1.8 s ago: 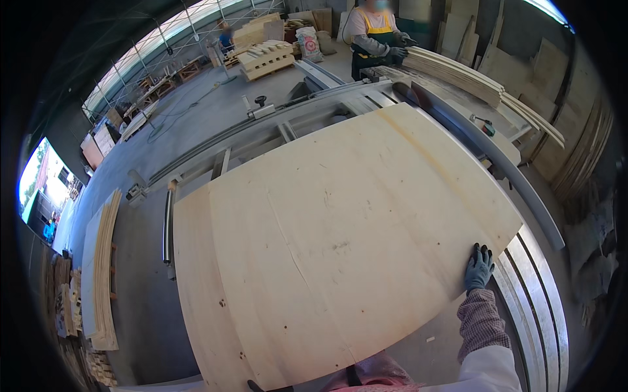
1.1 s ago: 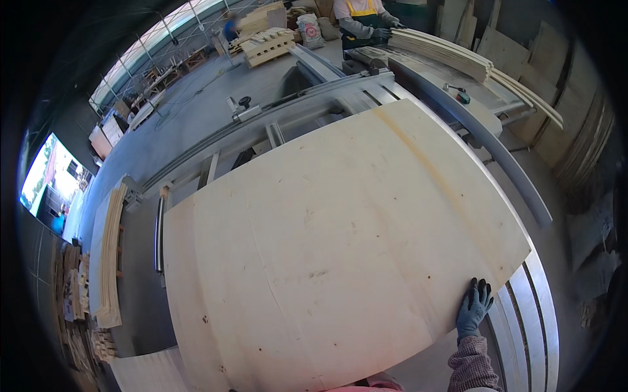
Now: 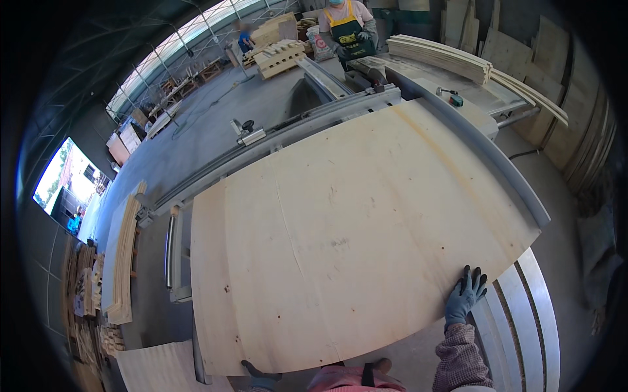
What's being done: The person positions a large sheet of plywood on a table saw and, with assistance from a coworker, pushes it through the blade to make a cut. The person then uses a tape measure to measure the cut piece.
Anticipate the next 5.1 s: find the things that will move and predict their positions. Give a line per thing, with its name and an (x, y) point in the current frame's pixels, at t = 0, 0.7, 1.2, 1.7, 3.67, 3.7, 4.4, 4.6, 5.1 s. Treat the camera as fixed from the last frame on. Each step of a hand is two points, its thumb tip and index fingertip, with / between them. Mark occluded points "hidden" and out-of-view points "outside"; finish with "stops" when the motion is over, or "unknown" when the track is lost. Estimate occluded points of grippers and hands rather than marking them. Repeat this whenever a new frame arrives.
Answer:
large plywood sheet: (348, 233) (348, 236) (341, 241) (333, 243) (335, 244) (334, 243) (335, 251) (335, 252) (314, 272)
left hand: (237, 360)/(256, 347) (242, 359)/(258, 348) (252, 358)/(263, 345) (256, 357)/(266, 344) (252, 354)/(263, 341) (251, 354)/(262, 341) (250, 354)/(261, 343) (249, 354)/(260, 343) (246, 370)/(256, 360)
right hand: (461, 283)/(467, 268) (460, 276)/(467, 264) (464, 274)/(470, 261) (466, 270)/(472, 259) (460, 275)/(468, 262) (459, 275)/(467, 262) (459, 276)/(467, 264) (457, 277)/(466, 264) (445, 303)/(458, 288)

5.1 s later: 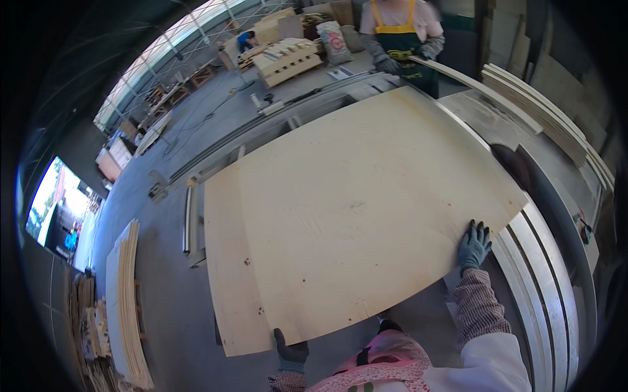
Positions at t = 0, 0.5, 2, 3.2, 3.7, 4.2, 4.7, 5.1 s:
large plywood sheet: (348, 208) (320, 219) (345, 199) (364, 153) (365, 154) (365, 155) (361, 166) (359, 169)
left hand: (277, 330)/(287, 319) (302, 325)/(309, 319) (270, 356)/(287, 338) (280, 305)/(304, 295) (279, 316)/(293, 307) (280, 304)/(290, 301) (280, 300)/(293, 291) (280, 303)/(293, 293)
right hand: (467, 235)/(475, 220) (469, 223)/(476, 213) (476, 193)/(485, 185) (469, 171)/(473, 156) (463, 171)/(467, 158) (458, 171)/(462, 158) unknown

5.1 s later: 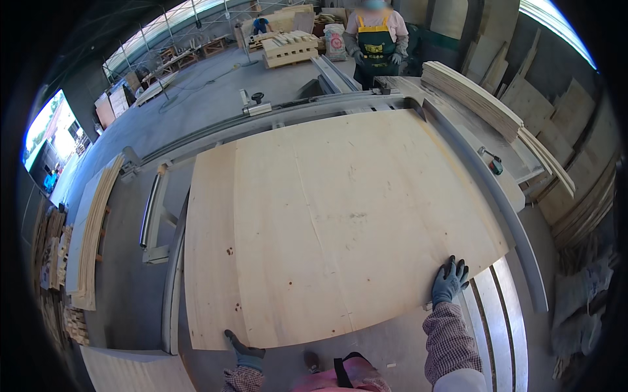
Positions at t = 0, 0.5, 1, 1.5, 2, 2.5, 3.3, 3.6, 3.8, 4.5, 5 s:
large plywood sheet: (343, 218) (338, 218) (337, 224) (336, 225) (336, 229) (342, 235) (322, 236) (310, 252) (299, 264) (297, 273) (305, 268)
left hand: (223, 329)/(238, 319) (225, 328)/(236, 318) (225, 329)/(235, 319) (223, 330)/(233, 320) (219, 332)/(228, 322) (216, 332)/(225, 320) (232, 337)/(243, 330) (225, 349)/(235, 342) (228, 361)/(238, 355) (240, 365)/(246, 358) (187, 368)/(185, 366)

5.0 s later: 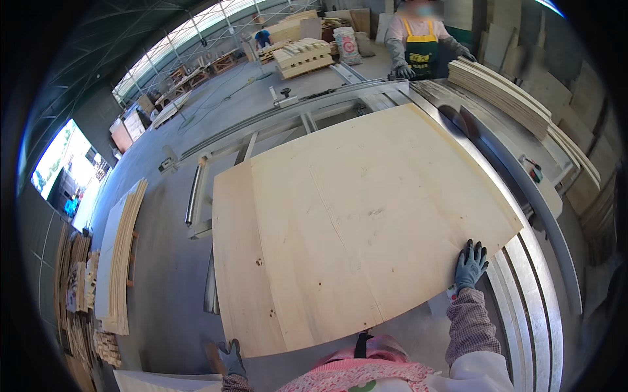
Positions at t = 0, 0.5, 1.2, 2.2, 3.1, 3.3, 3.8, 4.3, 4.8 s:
large plywood sheet: (351, 220) (350, 218) (361, 205) (383, 180) (388, 179) (384, 181) (382, 179) stops
left hand: (234, 339)/(231, 339) (232, 327)/(240, 328) (246, 298)/(253, 305) (261, 283)/(266, 289) (251, 287)/(256, 292) (250, 288)/(255, 292) (255, 282)/(259, 287) (257, 278)/(261, 282) (256, 276)/(260, 280)
right hand: (464, 255)/(473, 241) (466, 256)/(474, 240) (477, 254)/(484, 240) (479, 230)/(483, 219) (473, 220)/(478, 212) stops

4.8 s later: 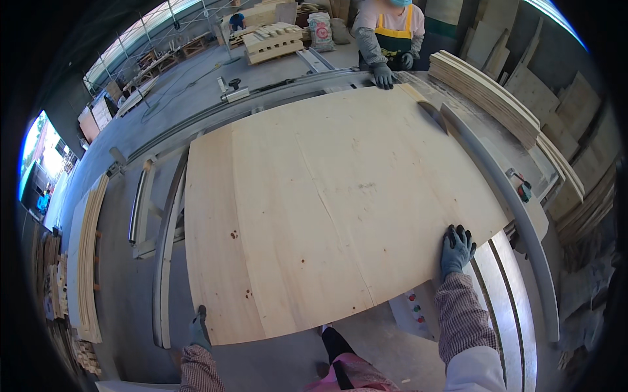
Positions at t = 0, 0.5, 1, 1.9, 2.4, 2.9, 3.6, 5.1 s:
large plywood sheet: (336, 196) (339, 198) (343, 200) (332, 210) (306, 242) (301, 243) (307, 239) (337, 193)
left hand: (200, 306)/(207, 308) (200, 307)/(205, 309) (196, 307)/(201, 310) (197, 314)/(206, 319) (196, 347)/(202, 349) (201, 341)/(205, 348) (200, 351)/(209, 356) (205, 308)/(216, 313)
right hand: (447, 237)/(453, 227) (447, 239)/(453, 229) (442, 242)/(449, 232) (448, 253)/(457, 242) (433, 289)/(444, 275) (433, 283)/(442, 269) (438, 283)/(447, 268) (455, 258)/(464, 245)

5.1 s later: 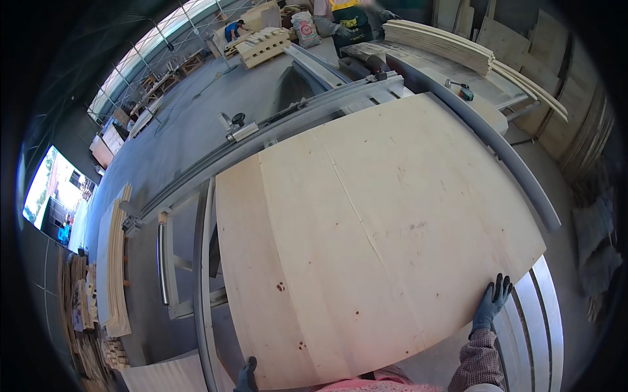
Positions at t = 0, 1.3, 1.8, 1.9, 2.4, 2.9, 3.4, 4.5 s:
large plywood sheet: (373, 235) (380, 217) (383, 222) (384, 222) (385, 225) (376, 226) (373, 227) (378, 225)
left hand: (250, 358)/(260, 357) (256, 349)/(259, 345) (258, 343)/(260, 341) (259, 342)/(263, 340) (258, 343)/(261, 342) (258, 342)/(258, 340) (258, 342)/(263, 340) (252, 336)/(255, 334)
right hand: (491, 288)/(499, 275) (484, 257)/(489, 247) (483, 252)/(489, 243) (485, 252)/(490, 243) (485, 250)/(489, 242) (486, 250)/(490, 242) (484, 251)/(490, 242) (473, 255)/(479, 246)

